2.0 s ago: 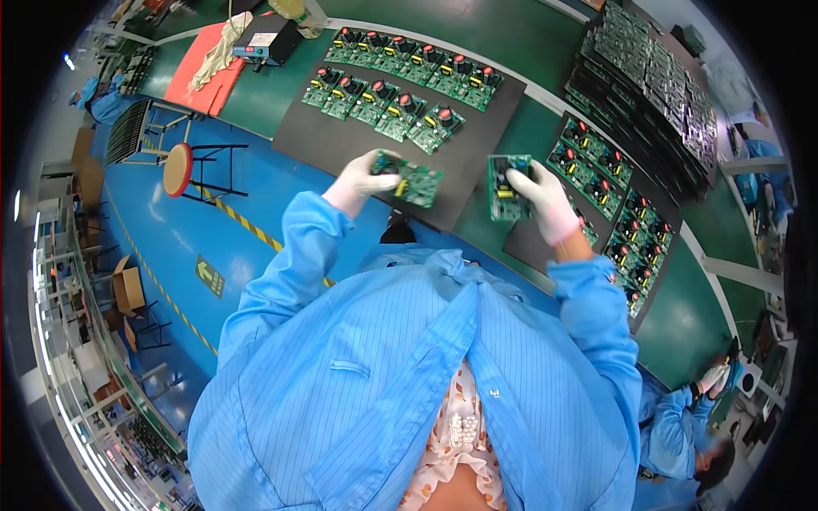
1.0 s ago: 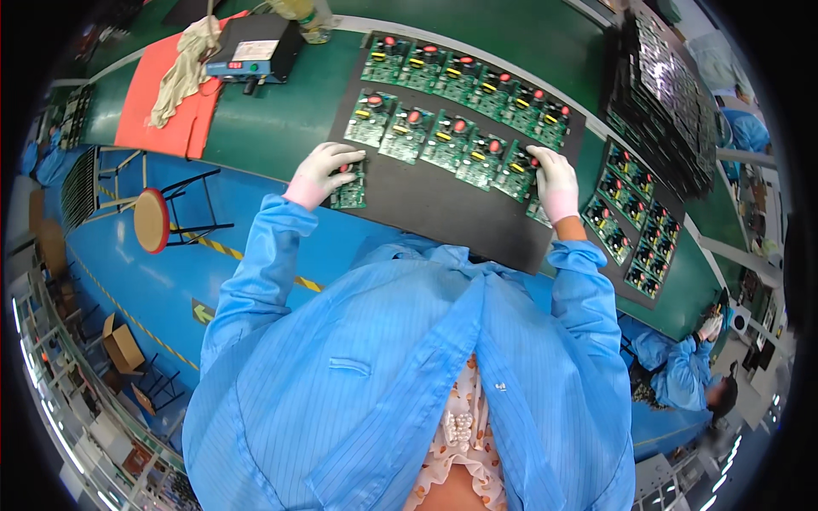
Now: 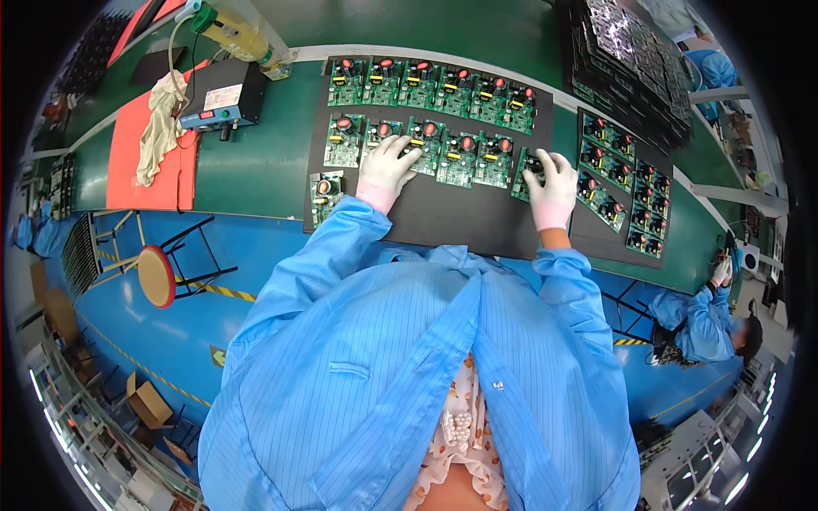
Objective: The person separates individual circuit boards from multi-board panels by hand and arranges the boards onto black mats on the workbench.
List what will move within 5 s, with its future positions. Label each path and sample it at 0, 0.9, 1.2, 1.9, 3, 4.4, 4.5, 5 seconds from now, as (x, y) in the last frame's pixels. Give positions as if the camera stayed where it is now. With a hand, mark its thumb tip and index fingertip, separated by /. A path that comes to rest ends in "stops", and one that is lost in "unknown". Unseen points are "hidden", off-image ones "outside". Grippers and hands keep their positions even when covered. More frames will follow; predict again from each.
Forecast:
green circuit board: (601, 201) (601, 201) (601, 201) (601, 201) (578, 194) (406, 214) (401, 221) (401, 199)
green circuit board: hidden hidden hidden hidden hidden (510, 220) (489, 216) (482, 221)
left hand: (412, 174)/(420, 149) (437, 191)/(454, 169) (488, 184)/(510, 173) (370, 172)/(378, 154) (577, 208)/(569, 171) (413, 221)/(407, 179) (405, 222)/(403, 174) (417, 231)/(429, 199)
right hand: (526, 179)/(532, 155) (541, 180)/(548, 160) (537, 172)/(541, 150) (449, 182)/(441, 166) (598, 214)/(601, 201) (517, 201)/(511, 186) (495, 197)/(503, 192) (479, 212)/(487, 200)

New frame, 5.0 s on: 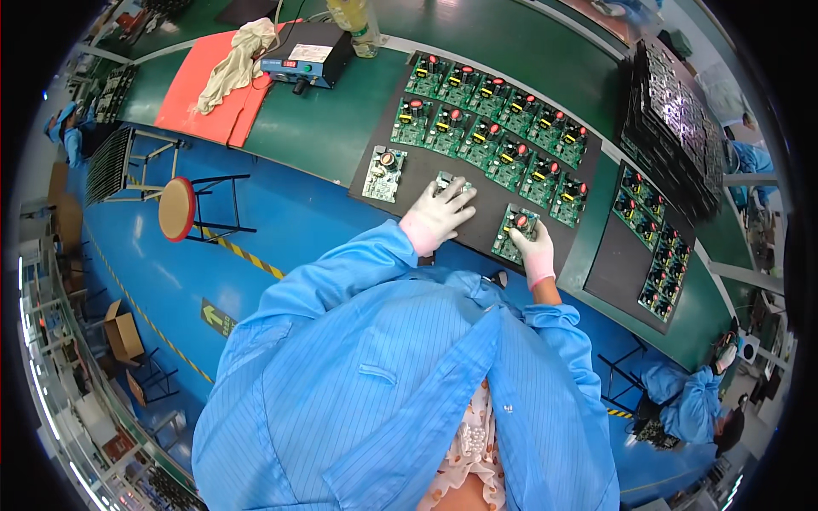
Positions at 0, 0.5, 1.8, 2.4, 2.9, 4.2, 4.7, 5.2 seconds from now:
green circuit board: (447, 192) (425, 186) stops
green circuit board: (515, 234) (491, 221) (476, 204) stops
green circuit board: (635, 220) (635, 220) (623, 250) (605, 277) (507, 235) (498, 213) (498, 214) (526, 224)
green circuit board: hidden hidden hidden hidden (577, 250) (517, 237) (521, 235) (535, 230)
green circuit board: (643, 192) (643, 192) (643, 192) (643, 192) (643, 192) (636, 187) (633, 195) (623, 250)
left hand: (451, 230)/(471, 201) (476, 236)/(506, 204) (622, 244)/(611, 210) (601, 283)/(590, 247) (509, 245)/(515, 214) (488, 255)/(508, 227) (500, 254)/(519, 235) (611, 256)/(594, 222)
right hand: (513, 227)/(522, 220) (500, 217)/(495, 209) (631, 273)/(643, 261) (612, 316)/(607, 283) (580, 244)/(573, 233) (644, 205)/(650, 191) (642, 208)/(642, 200) (636, 263)/(648, 246)

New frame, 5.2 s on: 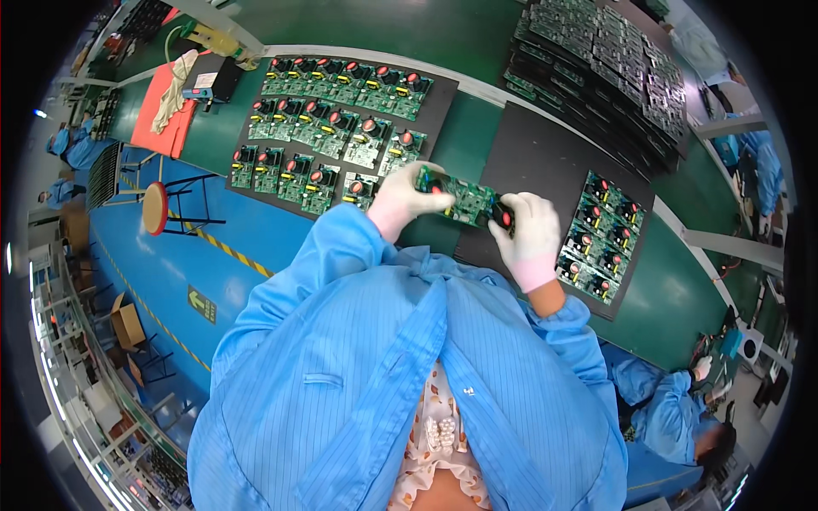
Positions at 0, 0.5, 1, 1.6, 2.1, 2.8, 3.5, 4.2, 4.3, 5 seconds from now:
green circuit board: (463, 201) (446, 223) (443, 228) (390, 215) (399, 220) (398, 211) (378, 208) stops
left hand: (452, 211)/(439, 174) (427, 233)/(421, 196) (404, 214)/(415, 194) (396, 219)/(407, 188) (411, 218)/(422, 182) (336, 208)/(340, 175) (333, 227)/(347, 192) (418, 254)/(439, 224) (452, 250)/(472, 219) (537, 181)/(539, 173)
right hand: (506, 219)/(516, 195) (491, 266)/(483, 225) (486, 284)/(475, 240) (543, 191)/(558, 182) (416, 222)/(402, 203) (419, 213)/(415, 193) (396, 211)/(397, 185) (571, 238)/(583, 227) (584, 227)/(594, 216) (586, 219)/(595, 211)

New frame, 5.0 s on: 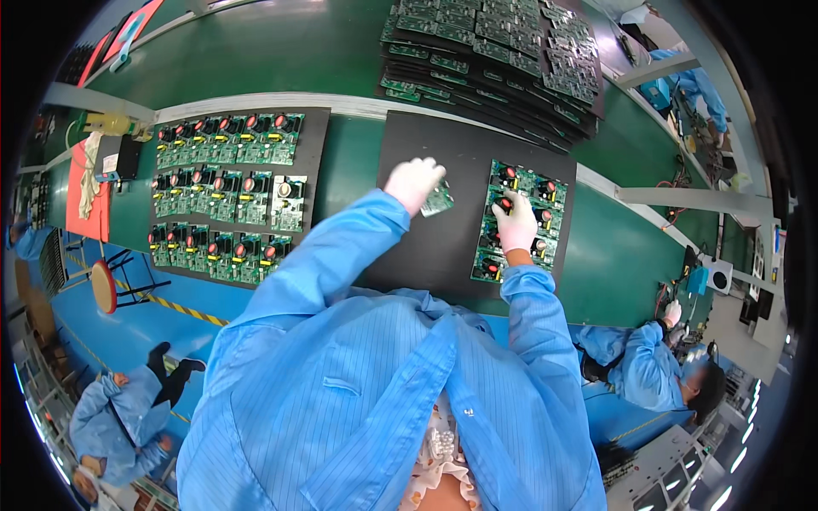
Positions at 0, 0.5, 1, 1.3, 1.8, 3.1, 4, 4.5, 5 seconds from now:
green circuit board: (435, 195) (402, 149) stops
green circuit board panel: (520, 224) (502, 221) (503, 223) (504, 223) (515, 219) (483, 245) (470, 270) (466, 254) (468, 250)
left hand: (434, 182)/(435, 173) (463, 206)/(445, 179) (473, 206)/(439, 188) (474, 206)/(442, 188) (494, 221)/(487, 201) (439, 228)/(436, 198) (439, 261)/(439, 235) (442, 241)/(441, 211) (423, 265)/(425, 226)
right hand: (497, 205)/(506, 193) (486, 191)/(490, 174) (515, 176)/(512, 158) (515, 184)/(515, 172) (540, 191)/(542, 178) (498, 228)/(502, 220) (527, 242)/(529, 229) (490, 262)/(493, 253) (488, 256)/(488, 245)

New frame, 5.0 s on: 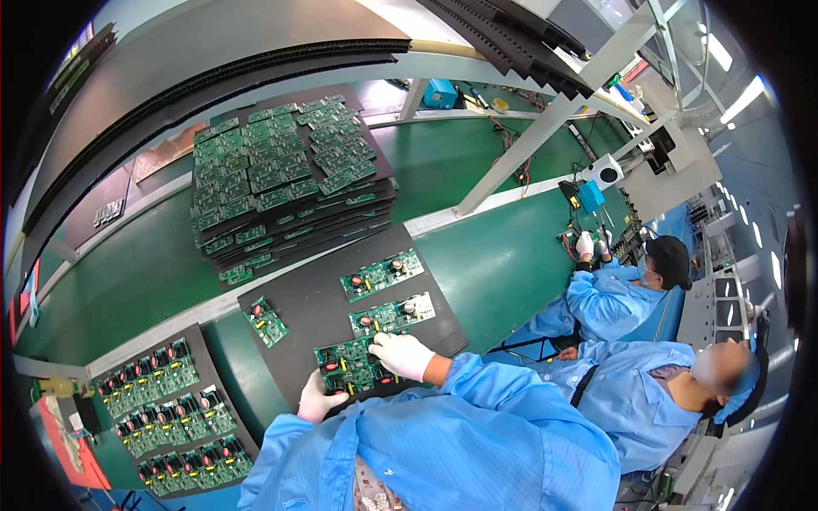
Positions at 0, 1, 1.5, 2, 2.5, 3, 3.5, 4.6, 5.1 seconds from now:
green circuit board panel: (359, 367) (367, 389) (328, 374) (325, 386) (301, 379) (302, 388) hidden hidden (299, 372)
green circuit board: (381, 275) (381, 275) (381, 275) (381, 275) (381, 275) (381, 275) (370, 277) (365, 329) (320, 284)
green circuit board: hidden hidden hidden hidden (316, 312) (285, 306) (293, 304) stops
left hand: (344, 396)/(327, 364) (344, 403)/(336, 378) (310, 388)/(300, 364) (309, 404)/(305, 376) (297, 389)/(293, 362) (301, 377)/(307, 355) (351, 305)/(334, 291) (345, 348)/(343, 323) (324, 294)/(314, 272)
right hand: (383, 356)/(377, 348) (399, 354)/(391, 342) (372, 367)/(364, 339) (373, 399)/(360, 374) (315, 300)/(321, 295) (294, 294)/(304, 279) (354, 290)/(348, 272) (416, 348)/(398, 328) (381, 274)/(373, 258)

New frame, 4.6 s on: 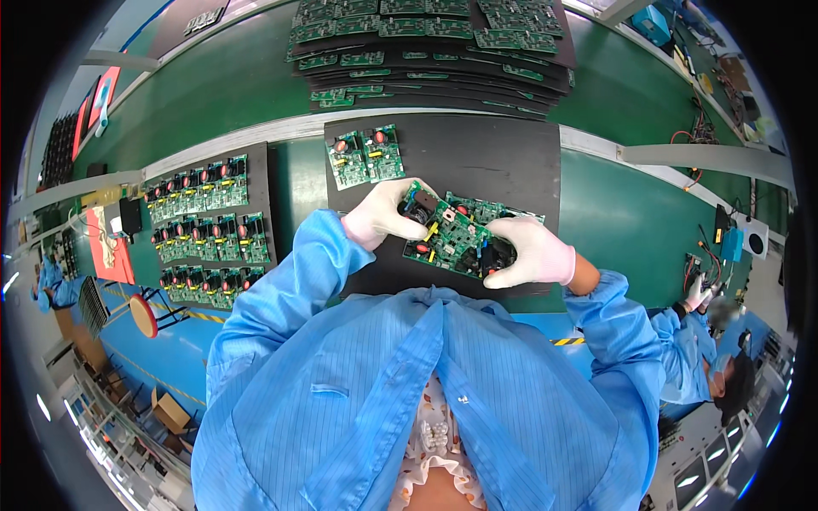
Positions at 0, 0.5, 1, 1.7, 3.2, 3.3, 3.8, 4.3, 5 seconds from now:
green circuit board: (454, 233) (430, 146) (423, 149) stops
green circuit board: (493, 213) (493, 213) (493, 213) (493, 213) (500, 229) (508, 186) (507, 164) stops
green two-board circuit panel: (435, 257) (435, 257) (435, 257) (435, 257) (435, 257) (435, 257) (435, 257) (457, 255) (450, 251)
green circuit board: hidden (509, 163) (482, 153) (468, 151) (464, 145) stops
green circuit board: hidden hidden hidden hidden (536, 309) (564, 255) (544, 167) (536, 165) (536, 165)
left hand: (420, 237)/(434, 204) (430, 156)/(430, 125) (410, 173)/(409, 127) (387, 174)/(403, 137) (469, 209)/(487, 193) (490, 184)/(493, 169) (500, 157)/(512, 133) (420, 260)/(412, 229) (436, 255)/(429, 228)
right hand: (497, 281)/(492, 243) (508, 169)/(507, 145) (484, 148)/(494, 127) (480, 149)/(489, 131) (531, 311)/(524, 272) (544, 278)/(539, 243) (537, 147)/(551, 146) (508, 210)/(516, 196) (474, 285)/(477, 262)

